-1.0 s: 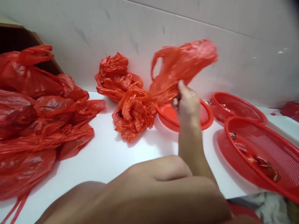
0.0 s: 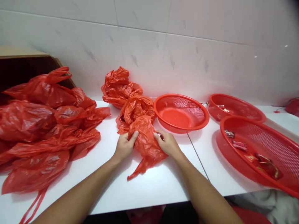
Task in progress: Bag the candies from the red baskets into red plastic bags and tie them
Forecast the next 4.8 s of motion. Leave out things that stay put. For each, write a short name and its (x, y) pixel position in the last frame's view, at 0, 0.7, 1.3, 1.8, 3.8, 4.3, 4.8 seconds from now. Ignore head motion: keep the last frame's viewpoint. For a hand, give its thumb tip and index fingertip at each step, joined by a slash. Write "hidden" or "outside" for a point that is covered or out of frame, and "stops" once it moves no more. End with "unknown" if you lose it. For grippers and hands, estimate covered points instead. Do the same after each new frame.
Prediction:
red plastic bag: (147, 143) (155, 140) (153, 146) (149, 153) (167, 166) stops
handful of wrapped candies: (266, 164) (266, 164) (266, 164) (266, 164) (273, 166) (272, 167) (283, 140)
left hand: (141, 134)/(137, 142) (133, 140)/(138, 125) (153, 164)/(157, 166) (147, 156)/(148, 145) (156, 171)/(155, 147) stops
right hand: (154, 134)/(153, 138) (155, 139)/(159, 126) (158, 136)/(155, 130) (153, 145)/(150, 134) (251, 153)/(261, 159) (250, 150)/(266, 154) (283, 129)/(290, 133)

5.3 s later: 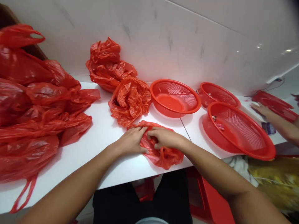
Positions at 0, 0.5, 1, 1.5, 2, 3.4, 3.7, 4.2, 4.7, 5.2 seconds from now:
red plastic bag: (161, 151) (154, 141) (158, 137) (193, 148) (178, 159) (159, 149) (156, 140) (136, 152) (43, 126) outside
left hand: (147, 150)/(149, 130) (146, 136)/(149, 125) (136, 125)/(136, 125) (157, 103)/(157, 96) (207, 120)/(212, 120) (154, 125)/(153, 131) (141, 135)/(136, 124) (134, 155)/(137, 143) unknown
right hand: (151, 148)/(148, 146) (159, 139)/(156, 130) (172, 147)/(169, 153) (257, 117)/(249, 129) (180, 150)/(173, 136) (183, 136)/(175, 133) (187, 145)/(183, 147) (150, 153)/(139, 147) (130, 144)/(126, 130) (152, 142)/(155, 149)

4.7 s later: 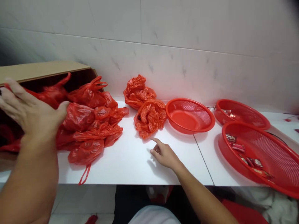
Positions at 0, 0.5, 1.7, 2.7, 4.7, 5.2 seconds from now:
red plastic bag: (113, 134) (56, 101) stops
red plastic bag: hidden (162, 140) (200, 145) (179, 147) (181, 155) (185, 156)
handful of wrapped candies: (235, 143) (235, 143) (235, 143) (235, 143) hidden (179, 154)
right hand: (151, 151)/(149, 139) (168, 152)/(170, 158) (201, 143)/(209, 136) (207, 150)/(203, 156) unknown

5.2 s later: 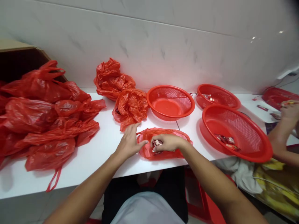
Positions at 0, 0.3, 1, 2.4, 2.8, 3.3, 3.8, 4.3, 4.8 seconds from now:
red plastic bag: (164, 146) (158, 148) (157, 141) (157, 162) (143, 165) (140, 155) (95, 157) outside (7, 92)
handful of wrapped candies: (157, 145) (162, 138) (154, 138) hidden hidden hidden hidden hidden hidden
small dark wrapped candy: hidden hidden hidden hidden hidden (113, 114) (113, 114) (113, 114) (106, 110)
left hand: (146, 140)/(143, 131) (147, 137)/(145, 143) (144, 135)/(141, 139) (156, 149)/(155, 128) (150, 135)/(157, 138) (121, 136)/(121, 142) (110, 133)/(110, 134) (63, 100)/(57, 95) (122, 112)/(119, 111)
right hand: (155, 150)/(153, 149) (157, 126)/(157, 133) (179, 126)/(188, 122) (157, 128)/(155, 140) (155, 140)/(149, 141) (166, 147)/(169, 154) (115, 143)/(119, 142) (136, 141)/(137, 142) (120, 129)/(122, 126)

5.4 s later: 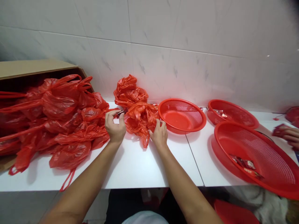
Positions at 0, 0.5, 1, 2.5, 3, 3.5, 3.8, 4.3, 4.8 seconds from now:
red plastic bag: (147, 131) (168, 137) (170, 141) (183, 150) (188, 151) (188, 148) (183, 148) (171, 149) (168, 153)
handful of wrapped candies: (247, 166) (247, 166) (247, 166) hidden hidden (257, 147) (241, 143) (173, 141) (171, 142)
small dark wrapped candy: (120, 113) (144, 124) (149, 136) hidden hidden hidden hidden hidden hidden
left hand: (122, 114)/(121, 112) (145, 127)/(147, 125) (157, 139)/(157, 140) (172, 153)/(174, 144) (182, 155)/(180, 148) (178, 140)/(178, 131) (168, 135)/(171, 127) (161, 140)/(163, 134) (162, 152)/(153, 164)
right hand: (151, 129)/(156, 120) (179, 134)/(173, 131) (190, 147)/(185, 141) (221, 146)/(223, 145) unknown

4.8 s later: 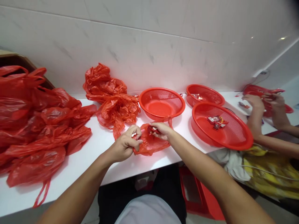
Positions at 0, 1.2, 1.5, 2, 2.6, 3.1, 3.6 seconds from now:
red plastic bag: (150, 141) (147, 139) (150, 147) (147, 144) (135, 161) (125, 154) (41, 134)
left hand: (142, 141)/(136, 154) (152, 112)/(155, 113) (149, 119)/(149, 116) (152, 139)/(154, 126) (140, 144)/(139, 146) (134, 164)/(131, 141) (37, 135)/(12, 121)
right hand: (148, 123)/(149, 126) (143, 129)/(146, 109) (147, 113)/(150, 122) (148, 135)/(148, 136) (150, 151)/(139, 145) (125, 156)/(125, 164) (117, 136)/(118, 137)

